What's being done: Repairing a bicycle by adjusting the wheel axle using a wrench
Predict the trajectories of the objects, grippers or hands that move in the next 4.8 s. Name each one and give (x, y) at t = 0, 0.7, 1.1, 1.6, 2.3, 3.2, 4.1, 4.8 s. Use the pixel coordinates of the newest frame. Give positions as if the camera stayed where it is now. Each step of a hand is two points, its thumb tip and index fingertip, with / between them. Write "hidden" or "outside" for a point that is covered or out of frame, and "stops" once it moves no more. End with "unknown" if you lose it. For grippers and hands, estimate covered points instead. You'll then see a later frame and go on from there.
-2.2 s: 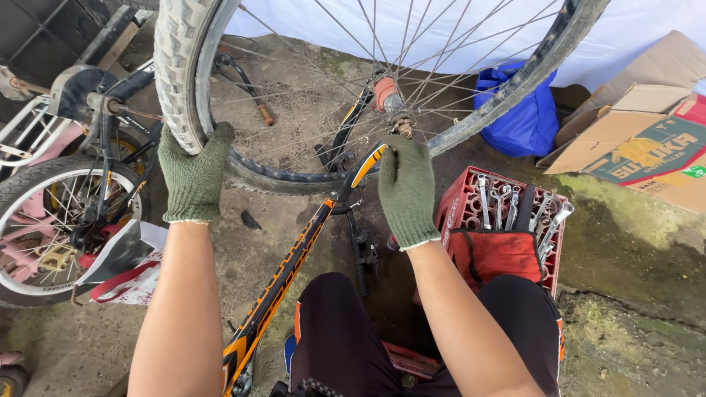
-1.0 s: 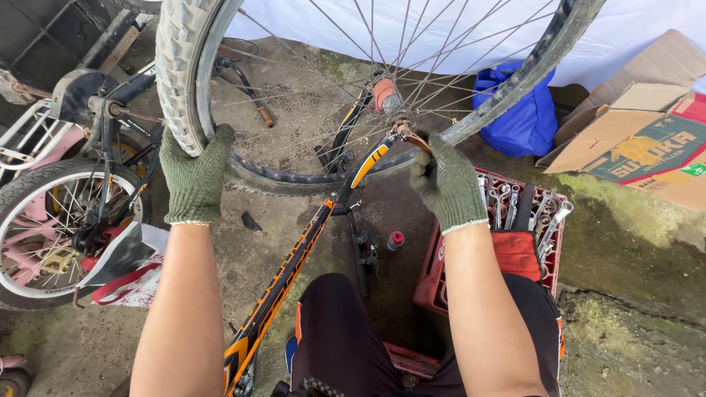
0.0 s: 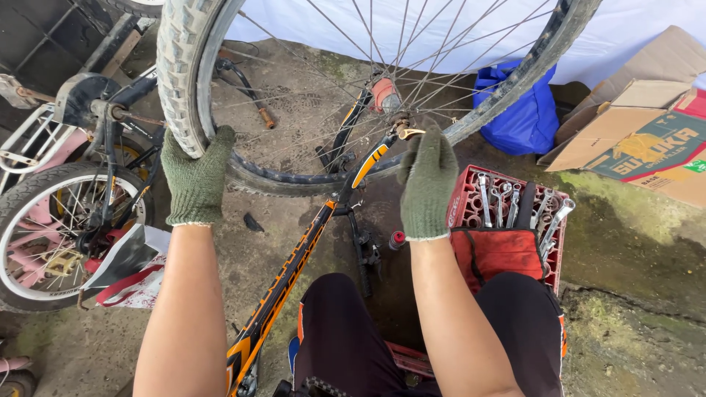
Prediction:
copper-colored quick-release axle lever: (413, 131) (410, 134) (408, 142) (414, 137) (401, 135) (415, 137) (416, 149) (411, 133)
left hand: (234, 131)/(199, 113) (234, 133)/(197, 116) (236, 133)/(198, 118) (232, 136)/(199, 117) (232, 134)/(198, 116) (232, 137)/(198, 120) (236, 138)/(203, 122) (242, 142)/(207, 131)
right hand: (424, 128)/(405, 142) (435, 128)/(417, 132) (399, 153)/(402, 150) (362, 171)/(364, 174) (397, 142)/(385, 147) (408, 144)/(406, 146) (428, 156)/(423, 161) (423, 116)/(424, 117)

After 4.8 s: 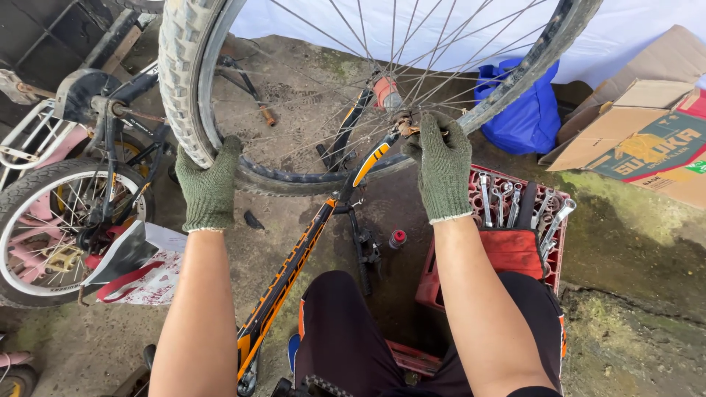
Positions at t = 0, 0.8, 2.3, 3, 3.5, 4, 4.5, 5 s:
copper-colored quick-release axle lever: (411, 130) (426, 134) (426, 134) (426, 134) (426, 134) (413, 132) (409, 133) (392, 116)
left hand: (241, 138)/(206, 127) (246, 138)/(228, 134) (233, 119)/(211, 96) (216, 88)/(188, 61) (213, 96)/(191, 88) (210, 95)/(192, 81) (230, 105)/(196, 101) (226, 109)/(196, 100)
right hand: (424, 113)/(425, 114) (422, 198)/(426, 193) (426, 167)/(422, 178) (473, 16)/(481, 25) (470, 23)/(483, 15) (436, 116)/(417, 137) (395, 146)/(396, 141) (378, 124)/(365, 128)

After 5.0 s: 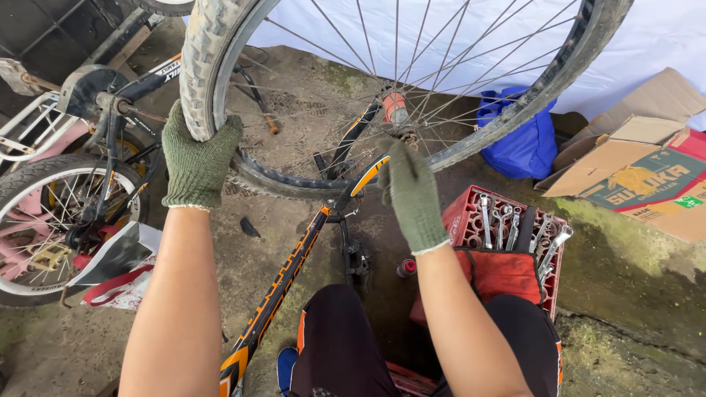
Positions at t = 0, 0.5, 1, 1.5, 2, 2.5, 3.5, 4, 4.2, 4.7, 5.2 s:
copper-colored quick-release axle lever: (409, 140) (419, 146) (419, 164) (407, 151) (410, 148) (413, 145) (409, 153) (410, 160) (415, 150) (411, 152) (407, 147)
right hand: (397, 147)/(383, 150) (440, 140)/(435, 136) (412, 170)/(410, 174) (392, 158)/(387, 176) (411, 144)/(401, 146) (428, 149)/(424, 167) (414, 160)/(404, 170) (394, 167)/(392, 178) (426, 155)/(423, 170) (378, 181)/(378, 184) (402, 156)/(397, 163)

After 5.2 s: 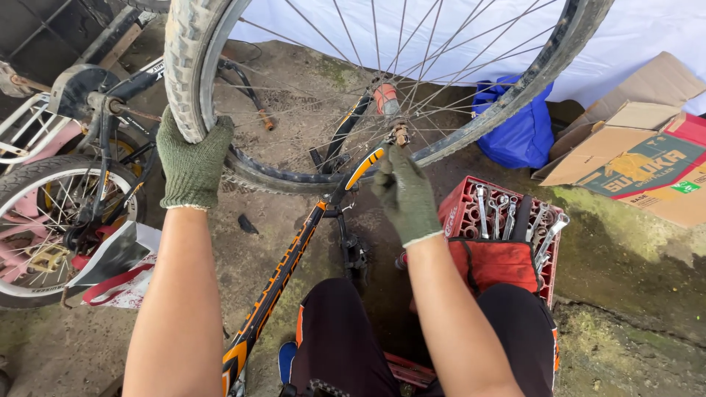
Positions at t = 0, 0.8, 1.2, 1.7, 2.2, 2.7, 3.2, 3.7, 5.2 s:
copper-colored quick-release axle lever: (400, 138) (411, 140) (405, 150) (423, 138) (407, 143) (405, 146) (407, 154) (406, 148) (409, 155)
left hand: (236, 122)/(212, 109) (235, 119)/(203, 104) (237, 119)/(204, 107) (233, 123)/(207, 112) (233, 123)/(203, 110) (236, 123)/(201, 104) (233, 121)/(199, 107) (228, 124)/(202, 109) (259, 188)/(251, 163)
right hand: (396, 146)/(391, 154) (428, 141)/(421, 142) (383, 160)/(385, 163) (402, 137)/(403, 138) (413, 152)/(411, 146) (417, 160)/(414, 151) (418, 153)/(408, 163) (408, 164)/(408, 156) (463, 52)/(464, 68)

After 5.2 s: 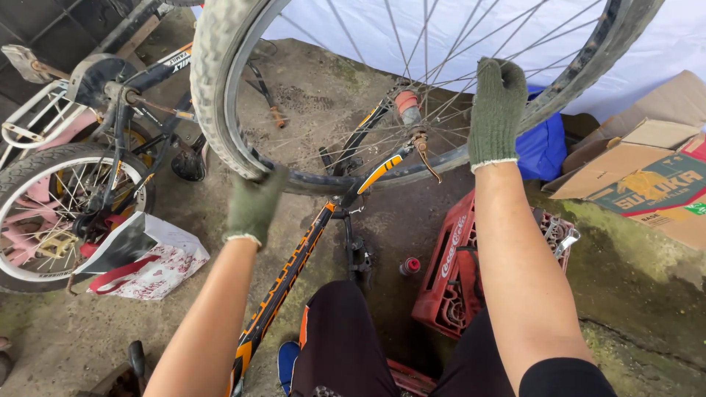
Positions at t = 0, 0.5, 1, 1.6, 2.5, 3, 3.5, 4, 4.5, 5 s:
left hand: (272, 188)/(265, 163) (311, 264)/(302, 249) (306, 261)/(301, 248) (302, 240)/(298, 254) (301, 235)/(300, 258) (302, 231)/(301, 255) (301, 241)/(299, 259) (306, 259)/(296, 246) (307, 264)/(297, 249) (310, 269)/(301, 247)
right hand: (487, 62)/(487, 79) (478, 56)/(489, 67) (403, 58)/(426, 37) (437, 143)/(428, 151) (437, 151)/(421, 158) (412, 151)/(421, 155) (419, 157)/(407, 154) (420, 153)/(419, 156) (405, 154)/(409, 172) (421, 159)/(425, 166)

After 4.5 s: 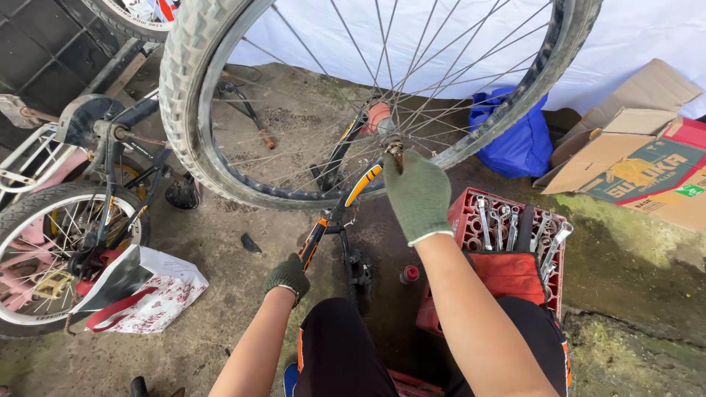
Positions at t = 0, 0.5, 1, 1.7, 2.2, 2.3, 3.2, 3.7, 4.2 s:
large spoked bicycle wheel with knobby tire: (381, 119) (381, 119) (381, 119) (382, 116) (389, 114) (387, 116) (386, 118) (373, 108) (353, 96)
copper-colored quick-release axle lever: (398, 161) (406, 159) (401, 155) (400, 157) (408, 147) (401, 150) (405, 153) (401, 140) (376, 122)
left hand: (304, 273)/(293, 259) (307, 278)/(297, 257) (311, 278)/(300, 257) (297, 263)/(289, 262) (308, 261)/(287, 248) (303, 236)/(265, 226) (239, 167)/(203, 159) (237, 181)/(221, 182) (229, 189)/(225, 182)
right hand: (386, 152)/(392, 170) (400, 154)/(406, 161) (400, 162)/(401, 166) (386, 154)/(387, 165) (386, 144)/(392, 154) (384, 147)/(399, 149) (392, 141)/(401, 131) (388, 133)/(393, 128) (367, 123)/(369, 115)

